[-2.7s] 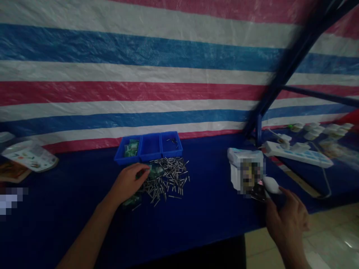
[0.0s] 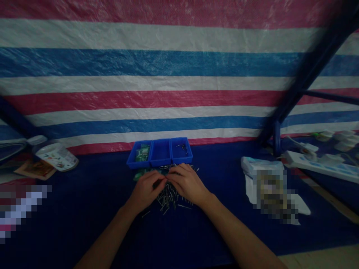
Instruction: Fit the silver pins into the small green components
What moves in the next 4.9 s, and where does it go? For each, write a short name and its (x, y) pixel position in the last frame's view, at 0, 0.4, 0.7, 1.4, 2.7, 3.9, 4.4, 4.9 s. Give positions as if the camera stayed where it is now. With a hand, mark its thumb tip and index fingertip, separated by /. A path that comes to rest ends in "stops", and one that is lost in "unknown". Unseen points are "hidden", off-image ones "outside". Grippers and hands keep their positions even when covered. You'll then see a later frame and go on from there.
left hand: (165, 178)/(165, 183) (161, 174)/(162, 178) (158, 173)/(159, 177) stops
right hand: (169, 180)/(165, 180) (179, 163)/(177, 158) (183, 159)/(185, 157) (189, 154)/(189, 158) (191, 161)/(186, 159) (190, 152)/(187, 155) (182, 170)/(181, 170) (184, 169)/(182, 172)

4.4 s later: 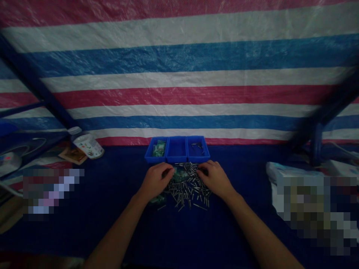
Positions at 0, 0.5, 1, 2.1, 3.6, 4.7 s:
left hand: (173, 169)/(174, 172) (174, 170)/(174, 173) (175, 170)/(175, 169) (178, 172)/(177, 179) (173, 168)/(172, 173) (156, 164)/(153, 168)
right hand: (199, 169)/(197, 169) (200, 168)/(198, 171) (202, 161)/(200, 163) (192, 174)/(182, 170) (218, 167)/(217, 166) (195, 168)/(192, 169)

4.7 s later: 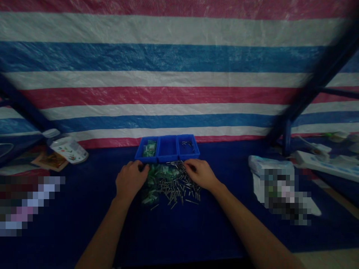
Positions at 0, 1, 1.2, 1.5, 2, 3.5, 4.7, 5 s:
small clear bag of green components: (153, 171) (160, 166) (171, 172) (172, 172) stops
left hand: (147, 165)/(144, 169) (162, 169)/(160, 158) (172, 176)/(171, 173) (172, 174)/(171, 178) (171, 173)/(170, 179) (173, 174)/(170, 179) (168, 177)/(172, 171) (167, 176)/(173, 173)
right hand: (186, 166)/(183, 167) (179, 170)/(177, 167) (171, 181)/(178, 183) (173, 179)/(182, 183) (172, 179)/(181, 184) (174, 174)/(181, 179) (181, 168)/(175, 172) (181, 168)/(174, 172)

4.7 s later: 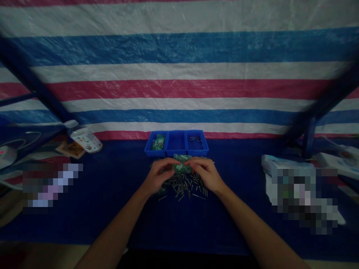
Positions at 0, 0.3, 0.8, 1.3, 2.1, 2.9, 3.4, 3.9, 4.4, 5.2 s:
small clear bag of green components: (181, 164) (181, 164) (169, 149) (160, 138) stops
small clear bag of green components: hidden hidden (172, 166) (172, 166) (175, 169) (184, 162) stops
left hand: (176, 171)/(180, 165) (175, 169)/(181, 167) (151, 143)/(153, 144) (160, 142)/(164, 141) (169, 170)/(180, 164) (180, 165)/(182, 161) (180, 165)/(180, 166) stops
right hand: (189, 162)/(182, 166) (189, 163)/(182, 166) (192, 159)/(188, 163) (188, 162)/(185, 166) (188, 165)/(184, 168) (183, 166)/(185, 168) (183, 168)/(188, 173) (182, 169)/(188, 174) (182, 169)/(185, 172) (181, 170)/(183, 171)

